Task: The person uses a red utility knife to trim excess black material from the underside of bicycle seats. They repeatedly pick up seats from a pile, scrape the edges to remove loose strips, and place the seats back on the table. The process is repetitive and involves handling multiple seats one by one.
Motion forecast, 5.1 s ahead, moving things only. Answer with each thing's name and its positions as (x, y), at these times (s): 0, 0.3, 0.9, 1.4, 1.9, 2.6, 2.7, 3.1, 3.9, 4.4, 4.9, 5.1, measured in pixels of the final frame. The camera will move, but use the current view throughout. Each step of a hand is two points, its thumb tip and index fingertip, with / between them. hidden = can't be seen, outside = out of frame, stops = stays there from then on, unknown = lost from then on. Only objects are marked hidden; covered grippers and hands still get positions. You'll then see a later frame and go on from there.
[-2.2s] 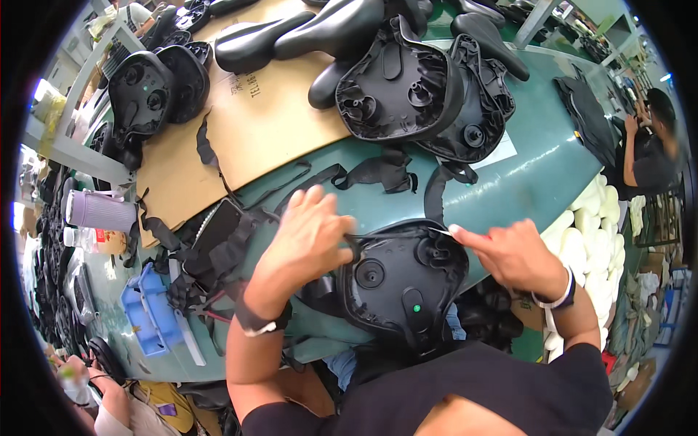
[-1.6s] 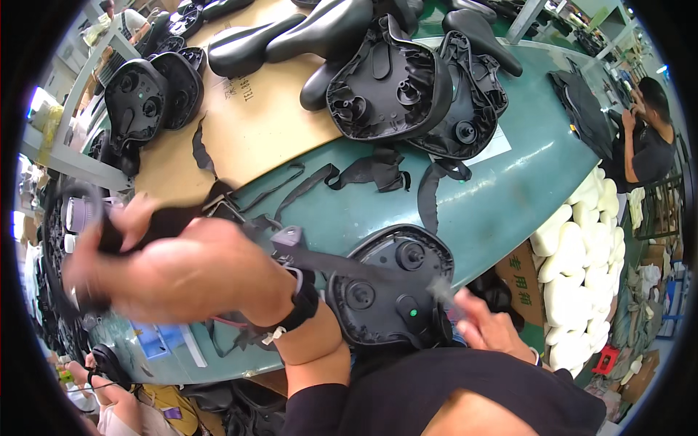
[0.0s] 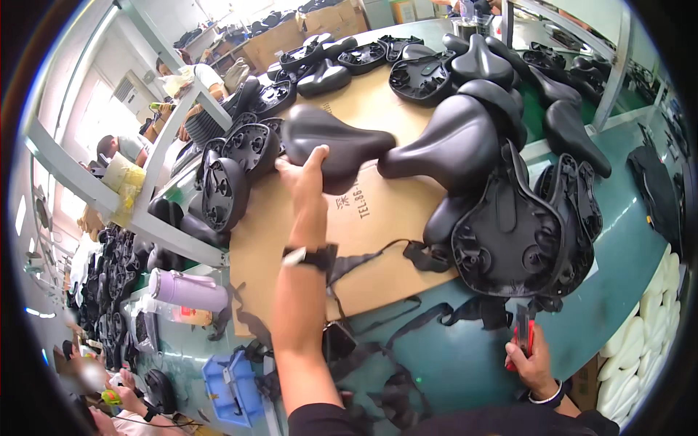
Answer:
red utility knife: (521, 332) (530, 321) (524, 363) (521, 401) (511, 373) (510, 387) (514, 365) (502, 351) (552, 363) (533, 374) (556, 370) (580, 318)
black bicycle seat with green dot: (330, 146) (432, 344) (450, 386) (443, 403) (441, 401) (452, 409) (452, 397) (449, 363) (501, 390) (480, 384) (483, 394) (475, 397)
black trim strip: hidden hidden hidden hidden hidden (451, 399) (451, 385) (446, 335) (401, 342) hidden hidden hidden
left hand: (328, 151)/(303, 152) (447, 401)/(446, 407) (441, 348)/(434, 338) (417, 383)/(410, 370) (455, 393)/(448, 379) (434, 389)/(447, 394) (468, 375)/(473, 366) (441, 324)/(444, 318) (395, 386)/(388, 378) (472, 403)/(445, 374) (482, 418)/(448, 399) (472, 423)/(446, 395)
right hand: (508, 346)/(516, 329) (524, 334)/(527, 315) (529, 368)/(515, 359) (519, 409)/(531, 383) (502, 393)/(516, 353) (517, 404)/(519, 382) (522, 386)/(520, 363) (522, 371)/(511, 349) (569, 379)/(557, 359) (535, 392)/(542, 367) (531, 392)/(568, 357) (561, 342)/(580, 314)

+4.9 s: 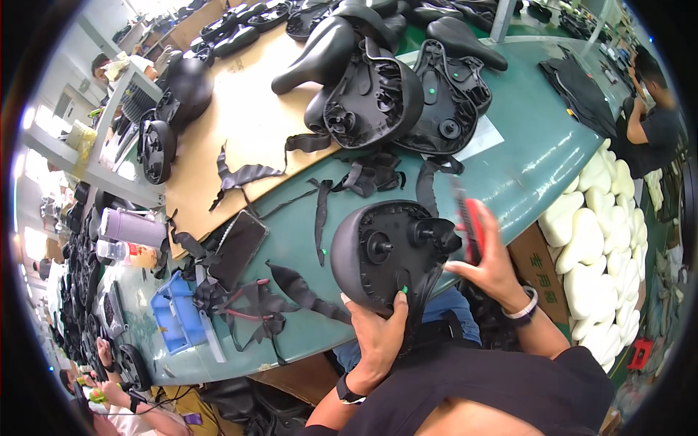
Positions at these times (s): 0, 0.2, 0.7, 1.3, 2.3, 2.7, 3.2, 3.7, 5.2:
red utility knife: (470, 226) (478, 168) (572, 102) (421, 63) (437, 240) (422, 226) (394, 214) (433, 248) (451, 228)
black bicycle seat with green dot: (390, 259) (377, 259) (336, 278) (130, 136) (130, 136) (130, 136) (130, 136) hidden hidden
black bicycle seat: (371, 100) (371, 100) (371, 100) (366, 95) (351, 254) (352, 281) (356, 277) (352, 258) (373, 261)
black trim strip: hidden hidden hidden hidden hidden hidden hidden (345, 226) (379, 235)
left hand: (404, 293)/(360, 277) (389, 296)/(354, 269) (339, 320)/(318, 269) (247, 151)/(262, 150) (327, 211)/(321, 206) (315, 256)/(305, 246) (382, 239)/(368, 232) (319, 213)/(338, 230) (393, 240)/(389, 229)
right hand: (454, 259)/(478, 207) (467, 198)/(475, 164) (548, 114)/(556, 107) (412, 77)/(422, 72) (454, 259)/(427, 236) (423, 253)/(423, 211) (409, 241)/(399, 196) (449, 268)/(434, 241) (478, 241)/(453, 221)

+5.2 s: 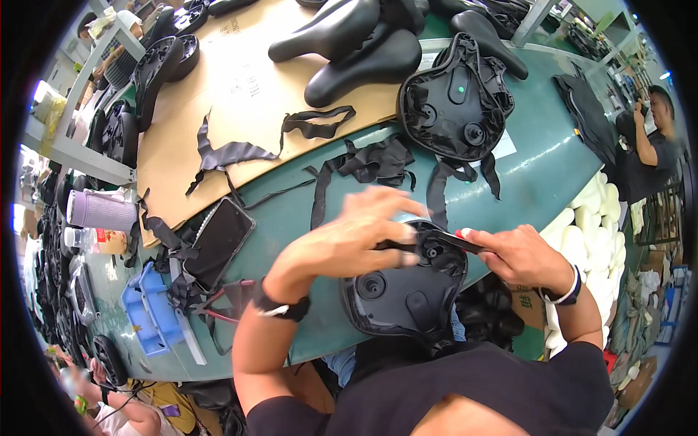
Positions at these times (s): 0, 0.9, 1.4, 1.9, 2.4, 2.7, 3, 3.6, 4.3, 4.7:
red utility knife: (462, 241) (517, 122) (469, 193) (446, 214) (457, 269) (415, 179) (411, 293) (438, 261) (422, 222) (436, 230)
black bicycle seat: (404, 289) (282, 181) (134, 117) stops
black bicycle seat with green dot: (450, 106) (455, 104) (393, 215) (367, 247) (361, 270) (360, 273) (360, 277) (373, 286) (371, 285) (364, 256)
left hand: (411, 255)/(405, 240) (224, 166)/(241, 165) (332, 205)/(336, 190) (358, 192)/(337, 189) (325, 235)/(311, 228) (316, 260)/(290, 250) (368, 249)/(342, 208) (353, 241)/(338, 252) (347, 254)/(331, 248) (390, 237)/(378, 239)
right hand: (487, 257)/(466, 234) (503, 133)/(507, 126) (457, 213)/(458, 186) (461, 224)/(431, 214) (448, 285)/(459, 245) (422, 208)/(427, 171) (424, 313)/(401, 272) (455, 288)/(436, 258) (419, 248)/(418, 204) (450, 259)/(445, 215)

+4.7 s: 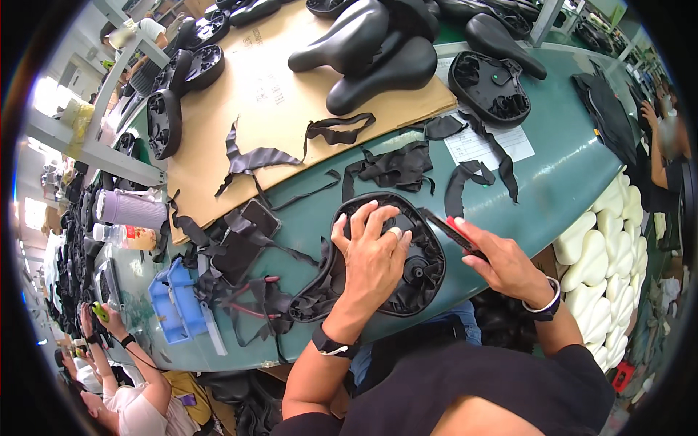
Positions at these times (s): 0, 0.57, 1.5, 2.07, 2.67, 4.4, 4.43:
red utility knife: (452, 231) (444, 206) (481, 294) (540, 104) (465, 227) (460, 258) (461, 259)
black bicycle seat with green dot: (384, 256) (411, 265) (415, 293) (191, 119) (195, 84) stops
black bicycle seat with green dot: (490, 87) (490, 87) (490, 87) (493, 88) (394, 261) (389, 290) (389, 290)
black trim strip: hidden (345, 239) (282, 192) hidden hidden hidden hidden
left hand: (408, 238)/(397, 239) (335, 253)/(337, 241) (174, 199)/(198, 226) (209, 164)/(231, 173) (373, 217)/(363, 203) (410, 249)/(400, 262) (401, 244)/(398, 258)
right hand: (466, 261)/(460, 217) (476, 221)/(448, 208) (488, 327)/(493, 292) (525, 108)/(530, 106) (465, 249)/(466, 216) (477, 279)/(459, 252) (476, 284)/(461, 256)

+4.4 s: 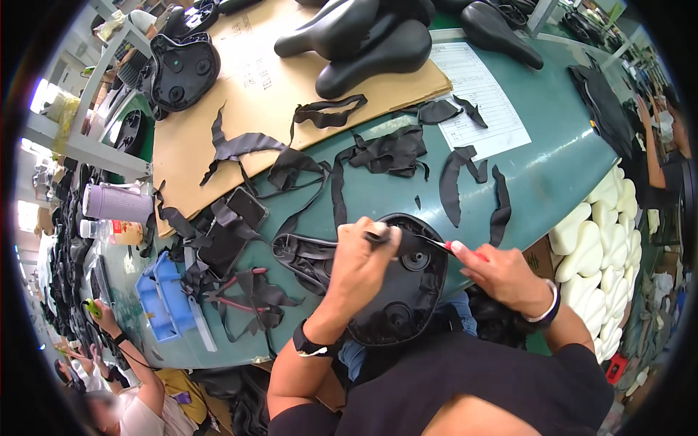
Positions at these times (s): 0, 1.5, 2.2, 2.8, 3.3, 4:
red utility knife: (456, 249) (430, 176) (466, 226) (477, 280) (450, 34) (410, 305)
black bicycle seat with green dot: (382, 281) (381, 220) (407, 267) (407, 276) (246, 151) (150, 77)
black bicycle seat: (336, 26) (336, 26) (336, 26) (336, 26) (336, 26) (363, 216)
black trim strip: (382, 237) (313, 180) (354, 216) (212, 176) hidden hidden
left hand: (394, 233)/(391, 247) (285, 169)/(319, 190) (322, 201)/(321, 206) (140, 183)/(169, 190) (212, 186)/(218, 174) (312, 172)/(334, 174)
right hand: (472, 275)/(456, 246) (450, 208)/(428, 183) (497, 250)/(474, 221) (482, 309)/(484, 271) (440, 60)/(433, 40) (435, 277)/(425, 271)

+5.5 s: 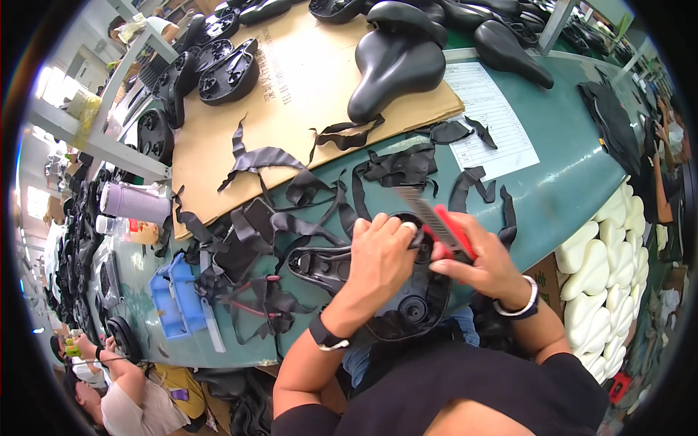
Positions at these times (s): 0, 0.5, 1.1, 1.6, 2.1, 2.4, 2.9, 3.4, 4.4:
red utility knife: (442, 226) (464, 272) (448, 247) (460, 231) (475, 248) (481, 282) (468, 266) (478, 306) (467, 73)
black bicycle seat: (387, 281) (393, 277) (378, 236) (419, 288) (421, 298) (417, 300) (418, 297) (412, 301) (412, 301)
black trim strip: hidden (358, 228) (372, 198) (329, 276) (421, 261) (345, 190) (353, 227) (191, 246) hidden
left hand: (418, 245)/(407, 243) (334, 211)/(345, 239) (341, 166)/(352, 183) (288, 281)/(337, 301) (417, 258)/(423, 248) (323, 156)/(339, 182) (329, 190)/(340, 200) (159, 234)/(159, 231) (416, 212)/(391, 181)
right hand: (441, 266)/(438, 219) (479, 297)/(471, 266) (470, 269)/(456, 239) (490, 243)/(459, 229) (497, 264)/(471, 239) (493, 311)/(489, 276) (493, 294)/(477, 262) (482, 334)/(485, 297) (455, 56)/(444, 46)

